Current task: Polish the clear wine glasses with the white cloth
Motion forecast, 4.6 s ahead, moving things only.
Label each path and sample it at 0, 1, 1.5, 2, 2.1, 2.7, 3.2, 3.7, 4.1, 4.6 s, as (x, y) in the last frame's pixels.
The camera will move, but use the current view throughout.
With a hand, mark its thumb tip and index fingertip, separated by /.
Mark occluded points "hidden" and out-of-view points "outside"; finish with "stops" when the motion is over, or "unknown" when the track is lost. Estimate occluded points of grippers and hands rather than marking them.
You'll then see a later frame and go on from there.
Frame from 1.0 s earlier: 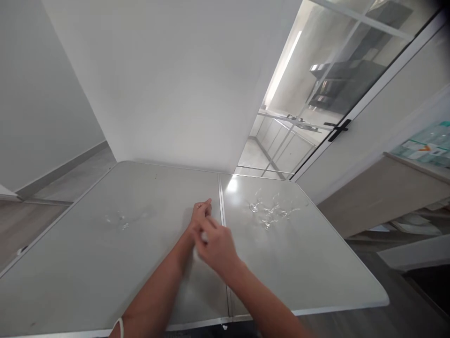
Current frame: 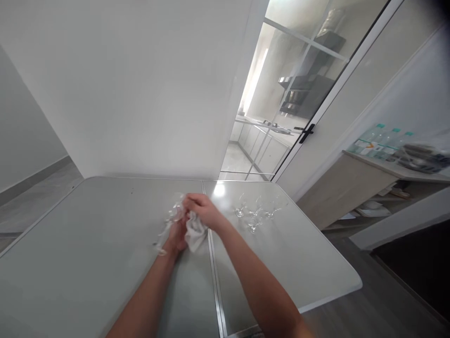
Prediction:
white cloth: (195, 232) (210, 231) (210, 224) (205, 232) (203, 231) (219, 215) (210, 210) (221, 218) (212, 208) (224, 222)
clear wine glass: (174, 214) (190, 216) (183, 216) (179, 214) (182, 215) (209, 217) (203, 219) (212, 217) (201, 219) (216, 221)
left hand: (183, 207)/(196, 215) (205, 217)/(197, 215) (198, 214)/(190, 214) (194, 212)/(186, 214) (195, 213)/(188, 214) (207, 222)/(210, 220) (209, 225)/(204, 231) (212, 229)/(208, 232) (205, 222)/(201, 228) (215, 231)/(209, 234)
right hand: (181, 203)/(184, 213) (222, 207)/(213, 209) (227, 210)/(227, 214) (214, 228)/(213, 222) (207, 237)/(207, 225) (222, 211)/(223, 205) (206, 230)/(202, 227) (226, 206)/(219, 208) (208, 225)/(196, 215) (222, 208)/(217, 212)

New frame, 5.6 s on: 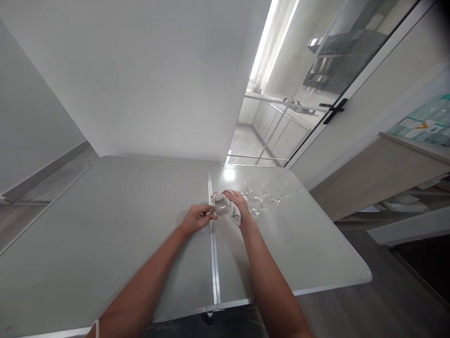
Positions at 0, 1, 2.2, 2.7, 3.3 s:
white cloth: (229, 207) (222, 208) (221, 202) (215, 189) (225, 196)
left hand: (216, 216)/(213, 215) (214, 214)/(210, 217) (216, 211)/(206, 216) stops
right hand: (224, 191)/(216, 197) (220, 194)/(214, 198) (220, 197)/(216, 188) (221, 197)/(219, 186) (235, 188)/(231, 184)

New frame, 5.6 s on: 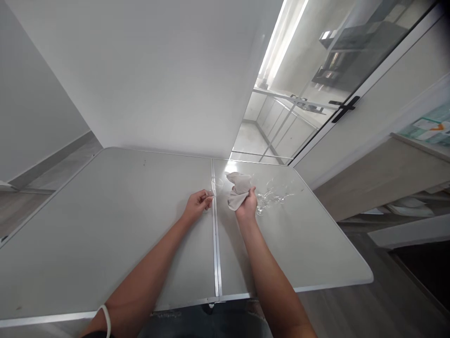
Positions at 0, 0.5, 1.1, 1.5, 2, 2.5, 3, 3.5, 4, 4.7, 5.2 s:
white cloth: (238, 189) (214, 190) (210, 210) (204, 215) (195, 222) (198, 218) (210, 195) (209, 203) (219, 196) (231, 205) (288, 232)
clear wine glass: (222, 193) (211, 186) (204, 189) (198, 190) (191, 194) (193, 191) (185, 186) (194, 190) (194, 189) (202, 195) (309, 211)
left hand: (214, 197)/(212, 201) (212, 195)/(211, 202) (205, 195)/(209, 186) (206, 197)/(206, 189) (194, 200)/(198, 191) (198, 199)/(199, 189) (196, 188)/(187, 179) (207, 198)/(197, 187) (205, 197)/(197, 185) (211, 207)/(211, 184) (208, 190)/(199, 202)
right hand: (253, 182)/(241, 183) (216, 192)/(211, 192) (208, 198)/(206, 202) unknown

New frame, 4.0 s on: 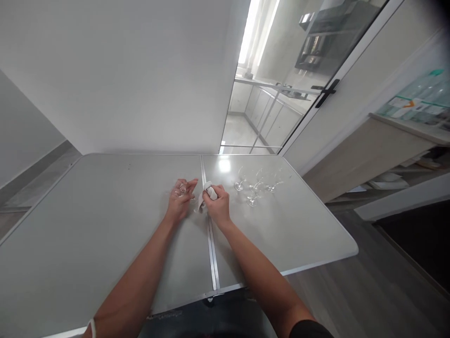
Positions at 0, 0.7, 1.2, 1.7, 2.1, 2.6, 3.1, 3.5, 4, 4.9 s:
white cloth: (209, 193) (224, 200) (279, 220) (275, 218) (275, 224) (239, 215) (229, 204) (229, 205) (227, 226) (267, 211)
clear wine glass: (182, 190) (192, 194) (295, 198) (281, 192) (276, 195) (272, 196) stops
clear wine glass: (240, 180) (240, 180) (240, 180) (240, 180) (240, 180) (240, 180) (240, 180) (240, 180) (240, 180) (224, 176)
left hand: (195, 195)/(186, 184) (201, 205)/(199, 182) (198, 188)/(190, 202) (203, 193)/(191, 204) (203, 193)/(191, 205) (203, 192)/(192, 204) (208, 198)/(197, 207) (207, 197)/(198, 207) (206, 196)/(204, 199) (228, 184)/(228, 184)
right hand: (206, 193)/(210, 200) (198, 202)/(198, 201) (276, 204)/(276, 202) (272, 200)/(272, 202) (271, 204)/(276, 205) (213, 203)/(214, 208) (203, 204)/(204, 205) (203, 204)/(203, 205) (220, 207)/(218, 207) (254, 200)/(256, 202)

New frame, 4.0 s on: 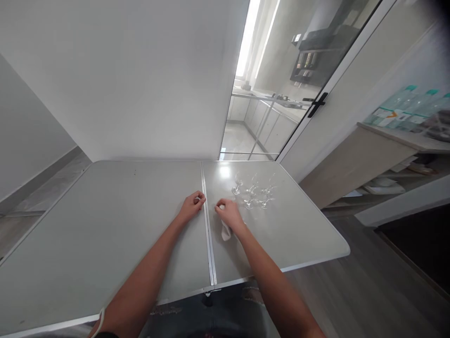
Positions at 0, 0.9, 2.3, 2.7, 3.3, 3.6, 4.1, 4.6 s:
white cloth: (226, 228) (264, 214) stops
clear wine glass: (267, 198) (267, 198) (267, 198) (267, 198) (265, 192) (264, 195) (244, 195) (169, 209)
clear wine glass: (237, 187) (221, 180) (153, 189) stops
clear wine glass: (249, 198) (249, 198) (134, 193) stops
clear wine glass: (253, 185) (253, 185) (253, 185) (253, 185) (252, 183) (215, 194) (121, 211) (117, 209)
clear wine glass: (270, 187) (270, 187) (270, 187) (270, 187) (267, 181) (268, 186) (247, 185) (173, 199)
left hand: (205, 199)/(203, 202) (226, 188)/(226, 188) (139, 202)/(124, 197) (229, 192)/(232, 190) (256, 193)/(258, 188) (220, 200)/(223, 194) (136, 220)/(138, 213) (131, 222)/(134, 215)
right hand: (219, 209)/(216, 209) (250, 203)/(252, 205) (240, 213)/(241, 214) (261, 199)/(269, 198) (262, 193)/(261, 188) (260, 195)/(258, 191) (241, 197)/(240, 193) (169, 217)/(164, 205)

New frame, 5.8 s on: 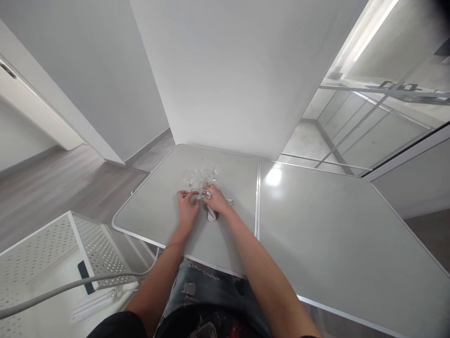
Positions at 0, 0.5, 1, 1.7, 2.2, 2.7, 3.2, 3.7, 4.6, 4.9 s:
white cloth: (213, 213) (213, 213) (238, 214) (267, 198) (295, 183) (277, 195) (270, 193) (269, 192) (265, 196) (275, 194)
clear wine glass: (204, 192) (206, 196) (210, 200) (252, 180) (252, 187) (262, 197) (262, 196) (263, 195) (262, 197) (267, 196)
left hand: (194, 201)/(198, 194) (204, 204)/(199, 196) (218, 203)/(215, 202) (262, 191)/(256, 192) (252, 191)/(251, 183) (257, 202)/(261, 191) (258, 202)/(257, 191) stops
right hand: (203, 199)/(199, 190) (227, 205)/(229, 197) (246, 213)/(247, 213) (273, 189)/(269, 187) (288, 189)/(288, 190) (269, 201)/(268, 193) (270, 196)/(268, 192) (278, 191)/(275, 192) (273, 192)/(270, 191) (285, 189)/(281, 188)

